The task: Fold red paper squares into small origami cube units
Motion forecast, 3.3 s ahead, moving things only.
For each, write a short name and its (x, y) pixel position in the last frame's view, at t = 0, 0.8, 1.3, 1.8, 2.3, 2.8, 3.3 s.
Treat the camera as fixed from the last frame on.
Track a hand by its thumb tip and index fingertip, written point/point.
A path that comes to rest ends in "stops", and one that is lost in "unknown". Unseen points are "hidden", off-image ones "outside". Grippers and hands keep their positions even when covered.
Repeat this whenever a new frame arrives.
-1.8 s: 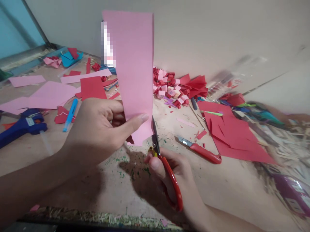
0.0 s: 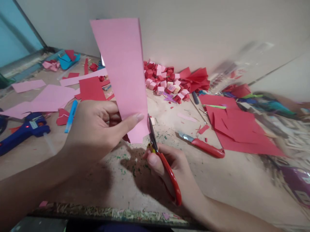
left hand: (140, 115)/(136, 129) (143, 115)/(138, 129) (142, 115)/(132, 132) (142, 115)/(133, 131) (142, 115)/(133, 132) (143, 115)/(129, 132) (141, 116)/(129, 133)
right hand: (142, 164)/(148, 164) (143, 163)/(152, 165) (144, 165)/(151, 166) (137, 166)/(159, 173) (146, 157)/(151, 166) (144, 161)/(152, 168) (138, 163)/(159, 173)

